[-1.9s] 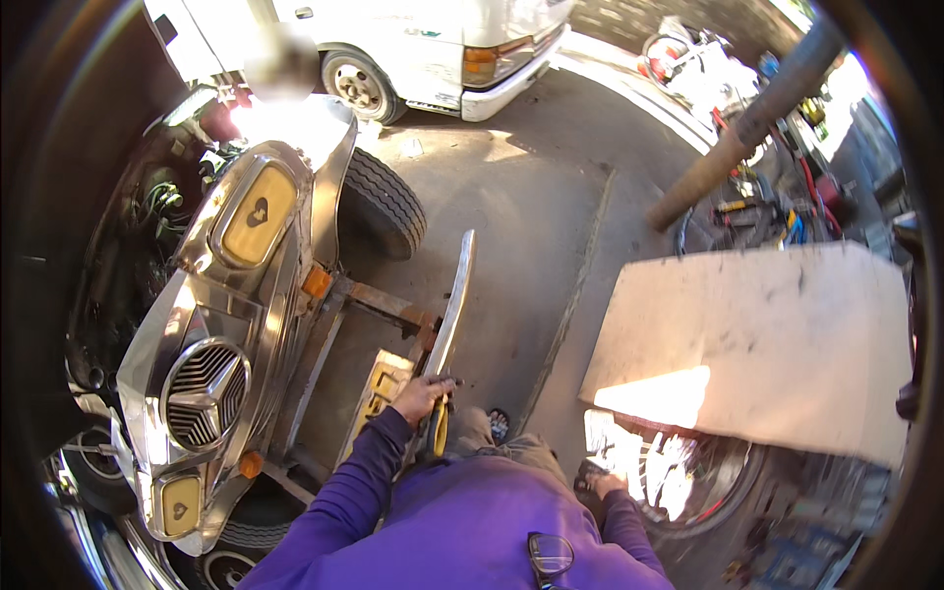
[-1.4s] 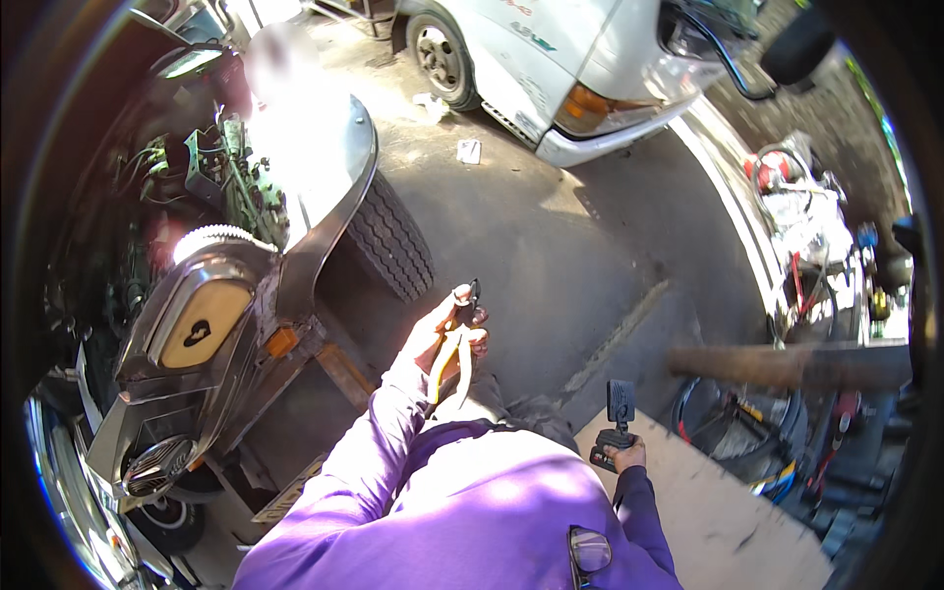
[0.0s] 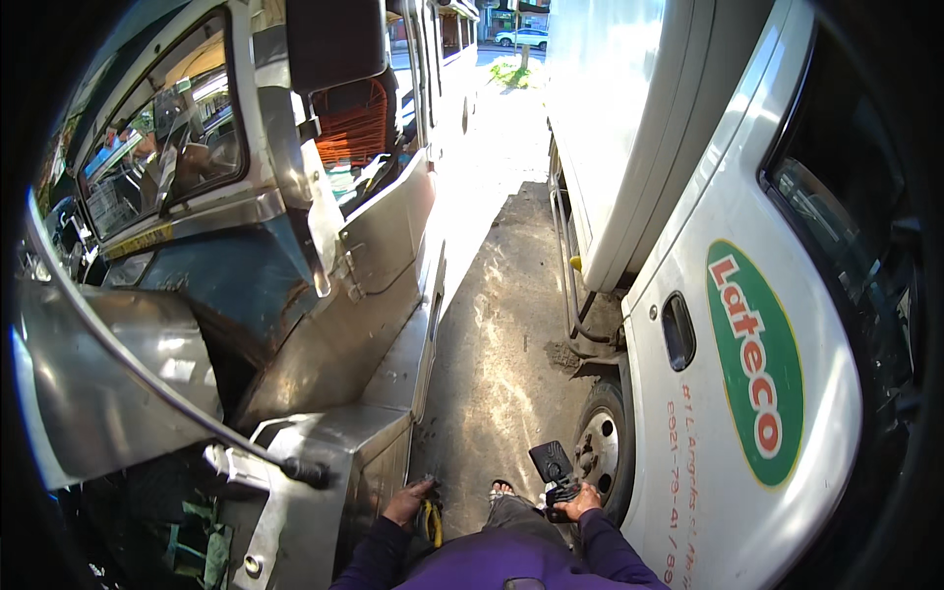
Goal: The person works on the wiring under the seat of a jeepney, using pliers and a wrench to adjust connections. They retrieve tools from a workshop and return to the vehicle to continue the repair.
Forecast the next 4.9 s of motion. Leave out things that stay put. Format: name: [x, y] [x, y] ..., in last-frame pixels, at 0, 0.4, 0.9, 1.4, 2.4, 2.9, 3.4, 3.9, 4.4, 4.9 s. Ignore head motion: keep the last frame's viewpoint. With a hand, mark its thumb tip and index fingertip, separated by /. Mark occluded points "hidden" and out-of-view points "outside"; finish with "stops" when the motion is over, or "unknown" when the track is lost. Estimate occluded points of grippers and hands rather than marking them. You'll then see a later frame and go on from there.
bunch of yellow-handled pliers: [432, 513] [449, 344] [476, 206] [482, 157] [493, 108] [494, 93] [489, 85] [474, 87] [463, 92] [444, 80]
black cordless LED work light: [556, 479] [534, 340] [542, 223] [531, 164] [523, 121] [538, 134] [524, 103] [516, 96] [497, 86] [476, 77]
left hand: [430, 481]/[438, 487] [445, 315]/[451, 324] [479, 193]/[481, 200] [483, 150]/[484, 154] [494, 106]/[494, 108] [496, 90]/[496, 92] [490, 83]/[490, 85] [474, 85]/[474, 87] [465, 90]/[464, 93] [445, 79]/[443, 82]
right hand: [554, 508]/[580, 487] [538, 358]/[556, 346] [541, 230]/[558, 229] [532, 168]/[543, 168] [526, 122]/[533, 122] [536, 132]/[540, 137] [524, 102]/[530, 104] [515, 95]/[521, 97] [497, 85]/[502, 86] [477, 77]/[481, 77]

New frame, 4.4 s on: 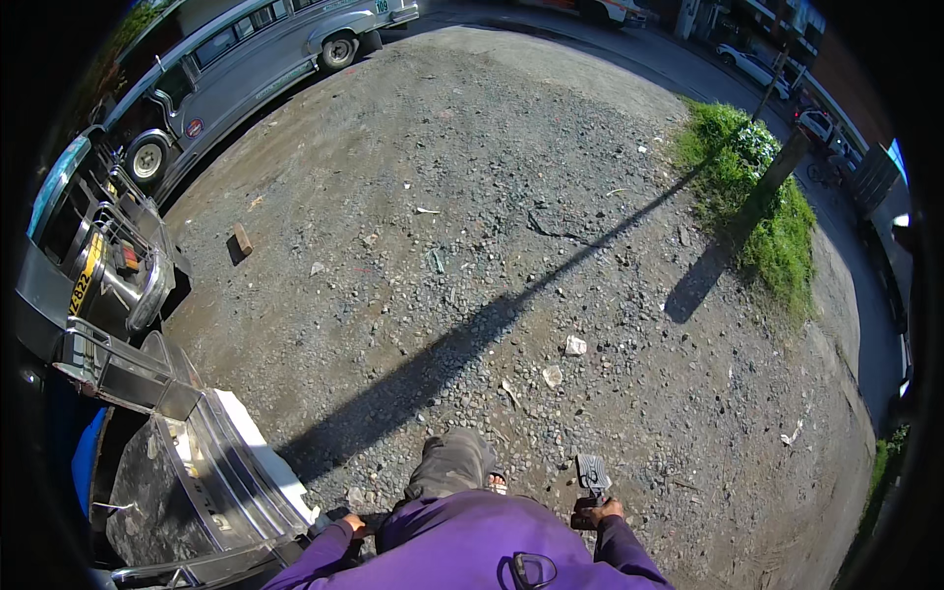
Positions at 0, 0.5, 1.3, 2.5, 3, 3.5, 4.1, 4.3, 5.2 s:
bunch of yellow-handled pliers: [369, 524] [395, 308] hidden hidden [430, 40] hidden hidden hidden [420, 4]
black cordless LED work light: [592, 494] [598, 289] [544, 103] [501, 47] [488, 36] [478, 28] [469, 25] [467, 19] [447, 10]
left hand: [372, 531]/[368, 531] [416, 290]/[407, 296] [437, 142]/[431, 148] [435, 65]/[432, 68] [435, 38]/[432, 41] [428, 39]/[426, 42] [430, 22]/[426, 25] [428, 23]/[426, 25] [420, 2]/[420, 4]
right hand: [583, 511]/[606, 505] [595, 303]/[617, 303] [541, 108]/[556, 110] [499, 48]/[508, 49] [491, 50]/[497, 54] [476, 29]/[483, 29] [467, 25]/[473, 27] [466, 19]/[470, 20] [448, 10]/[450, 10]

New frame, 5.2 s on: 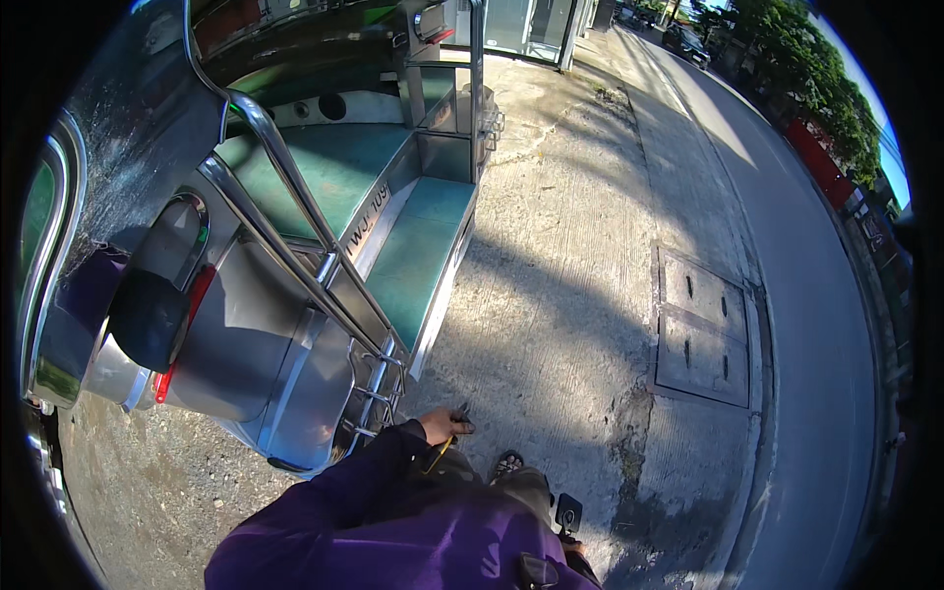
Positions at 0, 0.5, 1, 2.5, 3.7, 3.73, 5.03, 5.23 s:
bunch of yellow-handled pliers: [448, 438] [453, 290] [381, 236] [167, 174] [112, 189] [111, 189] [124, 146] [126, 144]
black cordless LED work light: [568, 525] [623, 322] hidden [234, 103] [159, 134] stops
left hand: [473, 426]/[466, 428] [464, 270]/[462, 278] [383, 229]/[388, 238] [177, 175]/[178, 182] [120, 188]/[120, 194] [118, 189]/[117, 195] [127, 144]/[127, 148] [130, 142]/[131, 144]
right hand: [551, 542]/[566, 541] [620, 338]/[637, 327] [532, 220]/[534, 215] [235, 94]/[241, 89] [157, 129]/[163, 124] [155, 130]/[162, 125] [150, 138]/[157, 129] [151, 138]/[155, 132]

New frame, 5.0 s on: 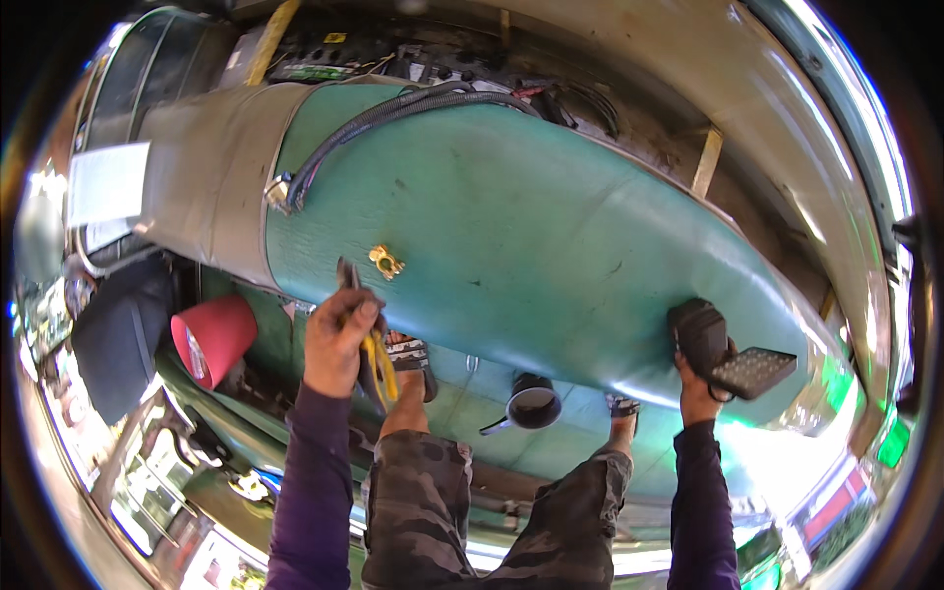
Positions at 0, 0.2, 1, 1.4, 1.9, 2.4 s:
bunch of yellow-handled pliers: [369, 342] [328, 272] [358, 253] [358, 249] [377, 176] [349, 193]
left hand: [375, 306]/[377, 306] [337, 230]/[347, 235] [374, 217]/[382, 221] [361, 208]/[375, 206] [402, 194]/[392, 185] [337, 245]/[342, 207]
right hand: [680, 358]/[721, 336] [673, 344]/[711, 347] [678, 339]/[715, 347] [689, 320]/[726, 347] [690, 323]/[725, 351] [674, 337]/[717, 355]

